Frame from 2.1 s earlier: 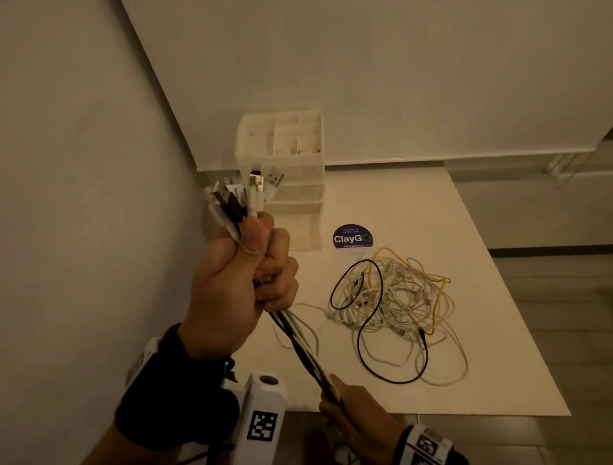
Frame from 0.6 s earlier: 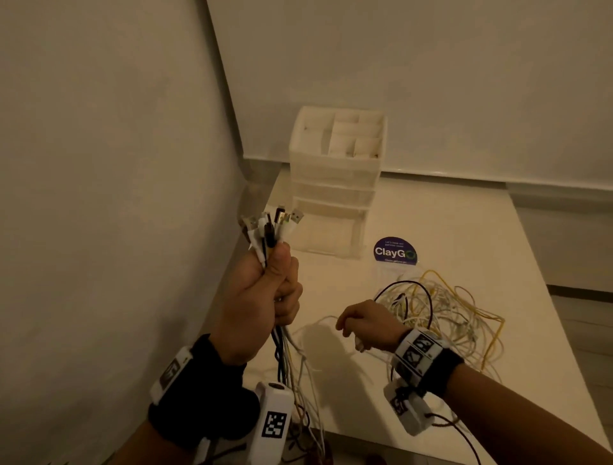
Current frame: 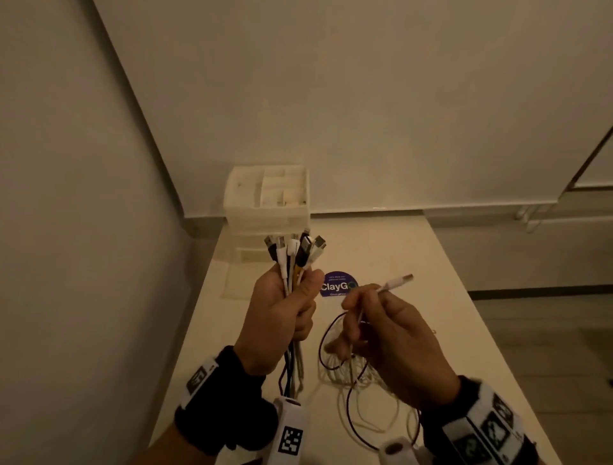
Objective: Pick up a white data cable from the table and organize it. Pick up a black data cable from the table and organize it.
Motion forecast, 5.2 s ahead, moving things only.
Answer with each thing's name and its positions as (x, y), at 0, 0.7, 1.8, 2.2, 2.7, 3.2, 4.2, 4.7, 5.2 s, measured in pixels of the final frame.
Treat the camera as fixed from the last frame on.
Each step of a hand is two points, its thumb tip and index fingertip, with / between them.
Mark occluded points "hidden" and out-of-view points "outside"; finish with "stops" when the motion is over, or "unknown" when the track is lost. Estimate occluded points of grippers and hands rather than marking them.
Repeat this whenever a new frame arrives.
bundle of data cables: (292, 316) (306, 313) (347, 297) (268, 289) (341, 290) (280, 286) (282, 301) (233, 317) (242, 336)
white data cable: (369, 302) (348, 318) (395, 297) (359, 289) (388, 288) (365, 285) (352, 284) (285, 379) (295, 423)
left hand: (322, 273)/(302, 296) (304, 254)/(324, 291) (372, 297)/(380, 296) (284, 233)/(276, 255) (372, 288)/(376, 278) (310, 241)/(307, 251) (311, 261)/(307, 256) (254, 252)/(254, 277) (258, 268)/(237, 305)
right hand: (368, 290)/(341, 310) (339, 335)/(335, 362) (383, 297)/(381, 328) (369, 310)/(360, 331) (377, 289)/(400, 313) (378, 312)/(370, 333) (362, 292)/(362, 316) unknown

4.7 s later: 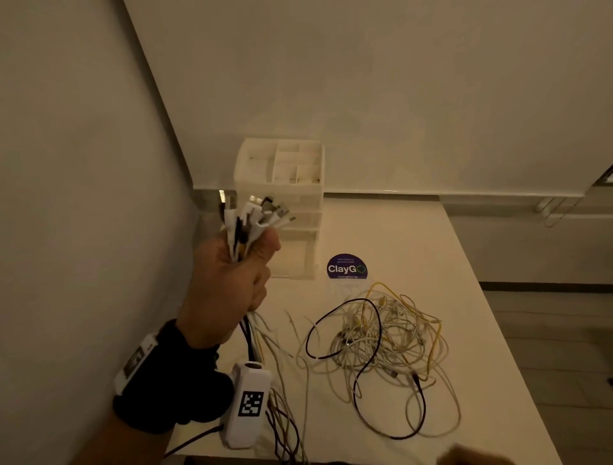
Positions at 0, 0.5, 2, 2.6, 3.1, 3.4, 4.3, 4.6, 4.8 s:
bundle of data cables: (246, 297) (257, 319) (300, 325) (337, 325) (341, 316) (356, 299) (272, 266) (344, 279) (340, 269)
white data cable: (305, 369) (318, 408) (352, 395) hidden hidden hidden hidden hidden hidden
black data cable: (372, 353) (372, 353) (372, 353) (367, 356) (383, 360) (370, 308) (344, 304) (368, 295) (364, 293)
left hand: (271, 229)/(269, 256) (276, 248)/(252, 285) (331, 246)/(323, 296) (336, 239)/(330, 281) (367, 253)/(343, 278) (392, 257)/(383, 278) (288, 194)/(277, 229) (375, 282)/(376, 276) (363, 261)/(367, 266)

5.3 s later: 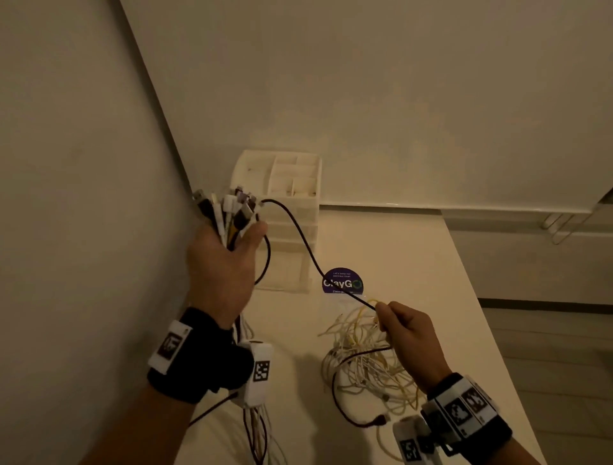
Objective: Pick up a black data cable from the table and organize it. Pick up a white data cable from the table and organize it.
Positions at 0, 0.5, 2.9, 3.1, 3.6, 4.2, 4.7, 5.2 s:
bundle of data cables: (233, 288) (319, 286) (243, 359) (264, 371) (247, 353) (296, 333) (276, 347) (278, 313)
black data cable: (330, 281) (372, 286) (277, 455) outside outside outside (311, 431) (294, 367)
white data cable: (381, 360) (381, 360) (381, 360) (381, 360) (381, 360) (381, 360) (349, 352) (349, 313)
left hand: (262, 218)/(255, 213) (348, 280)/(352, 262) (267, 275)/(246, 313) (290, 309)/(259, 351) (212, 249)/(208, 300) (295, 233)/(281, 278) (292, 261)/(263, 289) (284, 252)/(286, 271)
right hand: (379, 303)/(388, 335) (380, 284)/(392, 320) outside/(370, 385) (223, 433)/(227, 389) outside outside (337, 332)/(331, 323) (348, 304)/(346, 314)

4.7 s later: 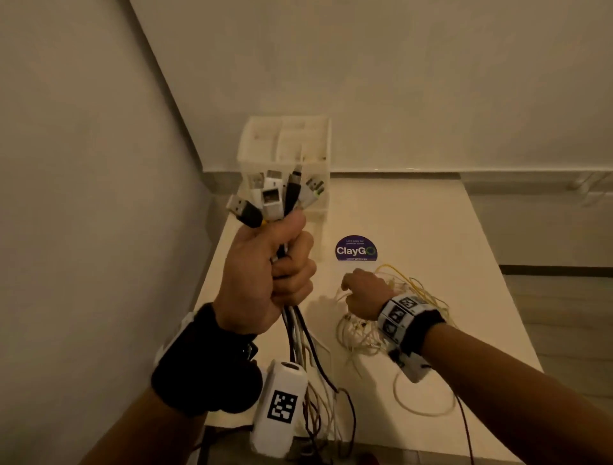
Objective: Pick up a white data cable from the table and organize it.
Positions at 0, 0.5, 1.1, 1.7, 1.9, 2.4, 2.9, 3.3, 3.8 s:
bundle of data cables: (289, 302) (291, 271) (334, 262) (307, 252) (269, 233) (353, 252) (282, 251) (287, 256) (338, 253)
black data cable: (326, 376) (312, 332) (349, 307) (337, 319) (319, 315) (346, 371) (326, 334) (331, 346) (352, 370)
white data cable: (364, 316) (361, 272) (371, 218) (359, 267) (362, 266) (404, 253) (374, 238) (380, 241) (398, 236)
left hand: (302, 216)/(274, 247) (294, 210)/(297, 230) (348, 185)/(332, 225) (288, 166)/(301, 197) (249, 134)/(255, 175) (390, 237)/(395, 225) (287, 169)/(291, 189) (308, 198)/(284, 170) (373, 220)/(376, 213)
right hand: (352, 295)/(346, 288) (362, 268)/(360, 277) (376, 239)/(358, 214) (370, 281)/(361, 295) (380, 280)/(386, 306) (394, 234)/(394, 253) (390, 256)/(386, 281) (389, 245)/(410, 268) (402, 235)/(395, 261)

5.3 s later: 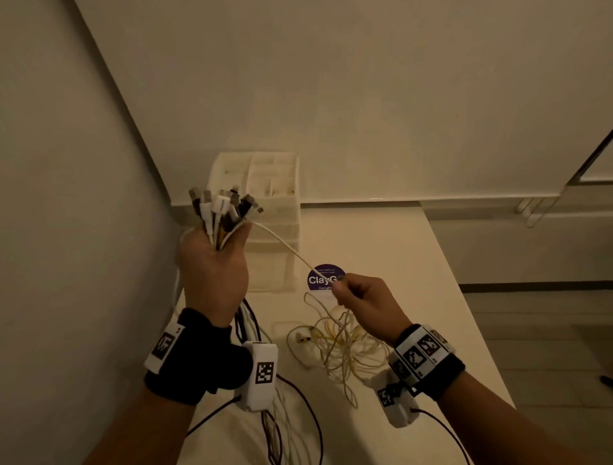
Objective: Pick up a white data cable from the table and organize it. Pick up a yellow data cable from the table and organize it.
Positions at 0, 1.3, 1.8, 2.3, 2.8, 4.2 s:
bundle of data cables: (238, 297) (211, 285) (234, 287) (291, 298) (234, 299) hidden
black data cable: (287, 382) (272, 381) (263, 395) (282, 437) (268, 407) hidden
white data cable: (316, 268) (300, 264) (298, 298) (323, 292) (298, 264) hidden
left hand: (249, 219)/(246, 207) (205, 198)/(204, 191) (253, 238)/(251, 216) (314, 287)/(310, 298) (264, 257)/(264, 252) unknown
right hand: (332, 281)/(344, 305) (326, 295)/(327, 314) (335, 284)/(349, 299) (327, 279)/(354, 287) (315, 280)/(308, 284) unknown

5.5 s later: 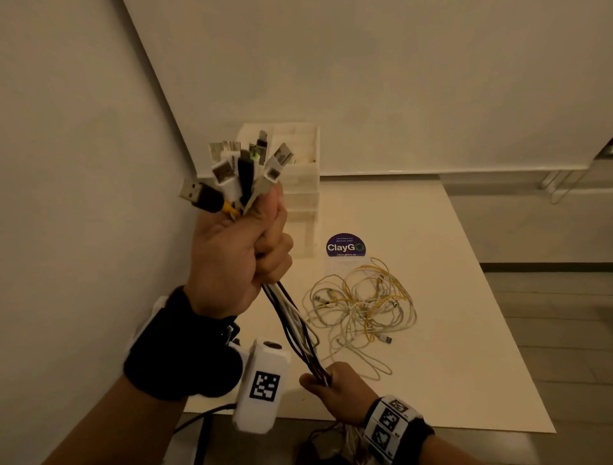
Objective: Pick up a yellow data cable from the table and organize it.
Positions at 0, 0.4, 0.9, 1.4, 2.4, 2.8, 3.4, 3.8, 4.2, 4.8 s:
bundle of data cables: (265, 278) (293, 291) (300, 280) (311, 258) (315, 251) (278, 227) (325, 236) (278, 236) (275, 229) (322, 234)
black data cable: (305, 331) (334, 355) (346, 346) (334, 327) (348, 333) (324, 307) (342, 339) (326, 312) (316, 312) (328, 332)
yellow data cable: (369, 302) (369, 302) (371, 300) (377, 255) (348, 241) (350, 253) (362, 251) (349, 231) (353, 226) (365, 253)
left hand: (280, 183)/(268, 219) (310, 227)/(287, 250) (309, 210)/(288, 248) (322, 205)/(311, 225) (306, 175)/(328, 198) (249, 143)/(265, 174) (352, 208)/(355, 212) (278, 165)/(283, 180) (297, 178)/(295, 176) (337, 215)/(340, 205)
right hand: (299, 378)/(331, 404) (386, 408)/(365, 379) (377, 333)/(377, 331) (383, 195)/(377, 203) (348, 243)/(351, 240) (371, 263)/(381, 286) (370, 217)/(364, 240) (365, 242)/(364, 263) (365, 238)/(364, 255) (364, 243)/(361, 253)

